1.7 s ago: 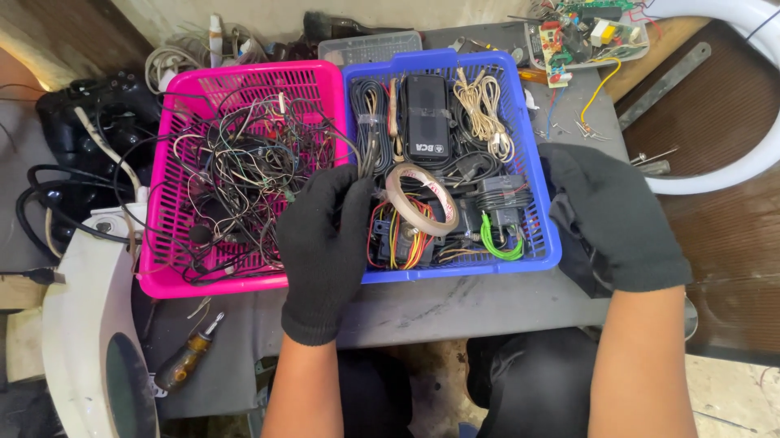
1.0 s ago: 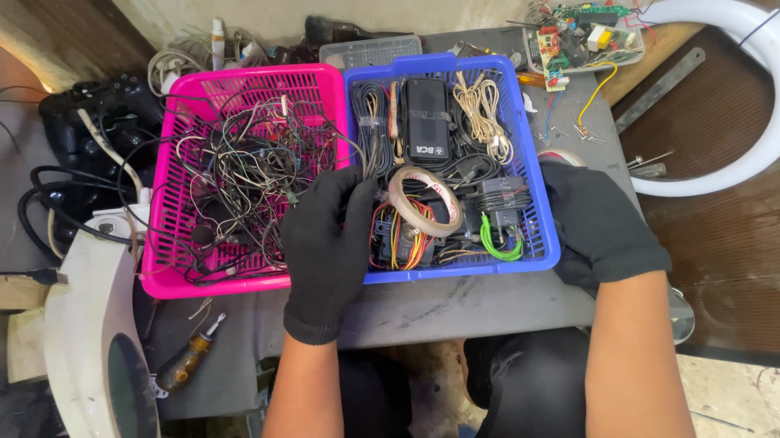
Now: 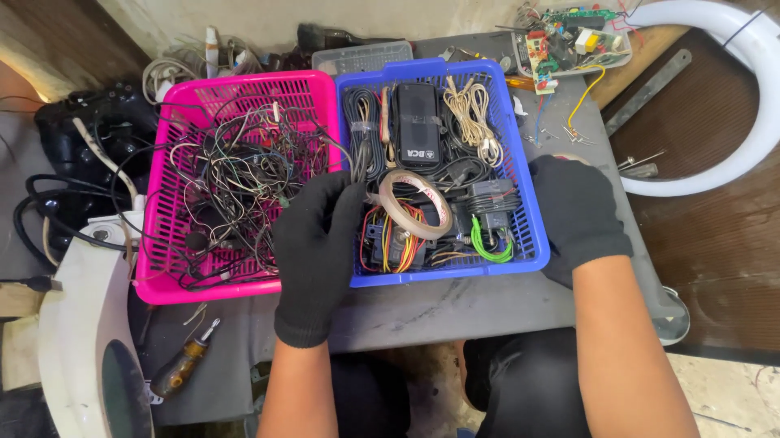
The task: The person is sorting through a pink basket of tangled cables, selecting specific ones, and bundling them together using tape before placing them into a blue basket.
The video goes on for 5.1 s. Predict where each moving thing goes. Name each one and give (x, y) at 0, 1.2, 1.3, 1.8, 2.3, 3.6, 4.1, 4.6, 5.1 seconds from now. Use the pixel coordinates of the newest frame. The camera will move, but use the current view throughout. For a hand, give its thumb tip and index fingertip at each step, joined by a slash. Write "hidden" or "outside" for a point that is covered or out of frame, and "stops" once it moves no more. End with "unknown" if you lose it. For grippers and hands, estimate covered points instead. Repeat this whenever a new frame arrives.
roll of clear tape: (414, 204) (412, 203) (413, 203) (395, 192) (399, 186) (401, 188) (404, 197) (408, 196) (415, 195)
grey cable bundle: (361, 174) (355, 171) (359, 171) (370, 177) (392, 202) (401, 204) (402, 204) (410, 207) (395, 205)
red utility knife: hidden (507, 181) (473, 204) (422, 211) (431, 202) (446, 208) (451, 208) (461, 209) (459, 206)
black cloth: (557, 265) (547, 223) (545, 216) stops
left hand: (358, 185)/(360, 186) (349, 187)/(359, 190) (349, 186)/(359, 189) (358, 191)/(362, 181) (382, 206)/(381, 187) (392, 205)/(409, 194) (394, 209)/(410, 198) (404, 213)/(415, 212) (398, 212)/(402, 172)
right hand: (534, 177)/(532, 176) (496, 189)/(497, 153) (450, 227)/(468, 190) (403, 224)/(409, 178) (414, 216)/(422, 187) (434, 212)/(431, 183) (435, 213)/(441, 188) (444, 212)/(447, 187) (446, 214)/(446, 189)

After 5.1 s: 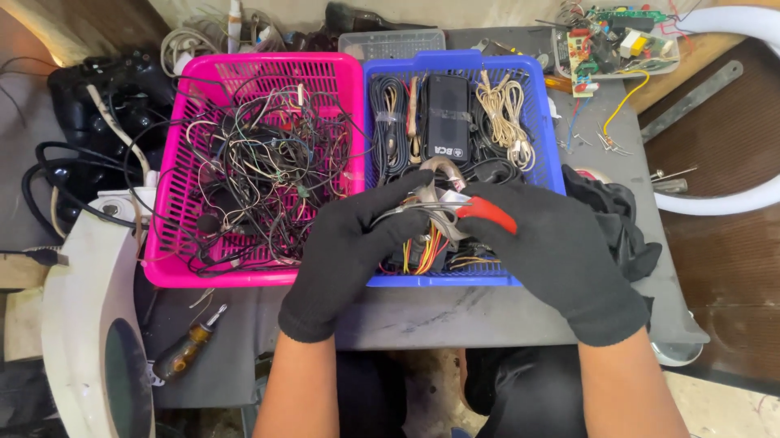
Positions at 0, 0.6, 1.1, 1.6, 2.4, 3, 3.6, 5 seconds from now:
roll of clear tape: (442, 198) (437, 209) (438, 213) (443, 218) (437, 222) (426, 219) (435, 214) (437, 224)
grey cable bundle: (420, 208) (398, 198) (426, 198) (426, 179) (433, 175) (396, 163) (436, 163) (435, 184)
red utility knife: (485, 212) (466, 204) (465, 210) (456, 201) (450, 189) (445, 199) hidden hidden
left hand: (424, 216)/(430, 172) (348, 176)/(375, 140) (388, 201)/(393, 144) (413, 200)/(406, 147) (412, 205)/(422, 158) (380, 193)/(377, 160) (410, 217)/(421, 168) (401, 206)/(400, 132)
right hand: (471, 219)/(473, 193) (458, 207)/(451, 173) (481, 188)/(457, 153) (469, 200)/(463, 195) (451, 200)/(449, 224) (463, 192)/(440, 198) (443, 199)/(441, 227) (433, 200)/(427, 202)

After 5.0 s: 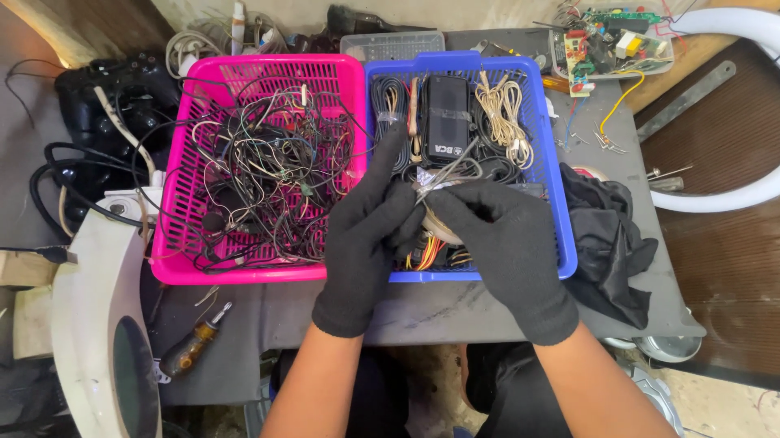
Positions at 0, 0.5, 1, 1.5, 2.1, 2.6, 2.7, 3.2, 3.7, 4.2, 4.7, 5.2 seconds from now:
roll of clear tape: (441, 219) (453, 223) (448, 227) (455, 227) (454, 221) (458, 220) (455, 219) (446, 217) (449, 217) stops
grey cable bundle: (439, 180) (458, 200) (455, 201) (465, 183) (449, 179) (457, 183) (456, 183) (436, 169) (439, 177) (445, 179) (457, 186) (448, 185)
red utility knife: hidden hidden (484, 214) (495, 207) (474, 214) (468, 213) (465, 209) (447, 191) (466, 209) (464, 201) stops
left hand: (407, 200)/(405, 130) (421, 207)/(438, 146) (418, 205)/(442, 151) (443, 203)/(450, 166) (417, 193)/(436, 168) (442, 202)/(447, 166) (434, 206)/(442, 170) (418, 201)/(417, 170) (421, 207)/(419, 173) (424, 215)/(432, 179) (435, 227)/(456, 188) (427, 217)/(442, 180)
right hand: (437, 196)/(431, 198) (455, 202)/(442, 195) (442, 209)/(441, 196) (460, 185)/(455, 183) (464, 172)/(458, 170) (461, 176)/(455, 187) (454, 178)/(448, 179) (457, 172)/(452, 152) (465, 171)/(459, 161) (470, 167)/(468, 147) (477, 164)/(466, 183) (478, 164)/(471, 180)

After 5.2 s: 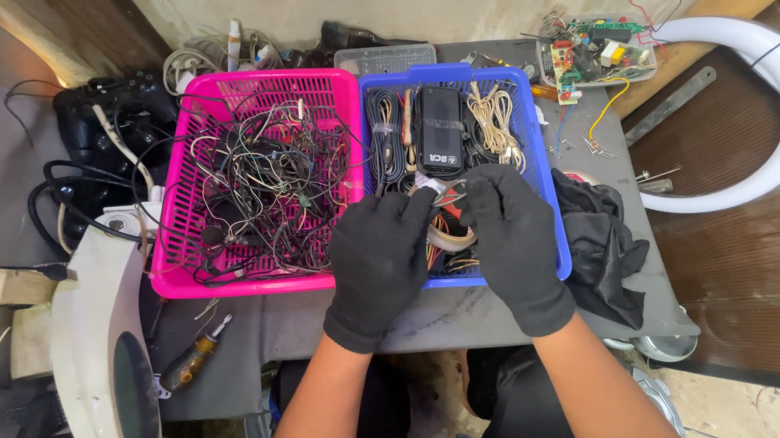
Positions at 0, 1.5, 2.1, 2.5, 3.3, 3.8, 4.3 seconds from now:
red utility knife: (455, 212) (458, 210) (451, 211) (472, 223) (467, 219) (461, 210) (458, 217)
left hand: (424, 226)/(438, 190) (435, 237)/(447, 194) (422, 227)/(432, 192) (426, 215)/(428, 202) (426, 210)/(425, 198) (415, 215)/(419, 183) (421, 205)/(425, 178)
right hand: (473, 173)/(466, 189) (469, 190)/(468, 185) (465, 191)/(445, 175) (464, 201)/(448, 185) (463, 188)/(449, 170) (470, 187)/(459, 152) (462, 210)/(438, 183)

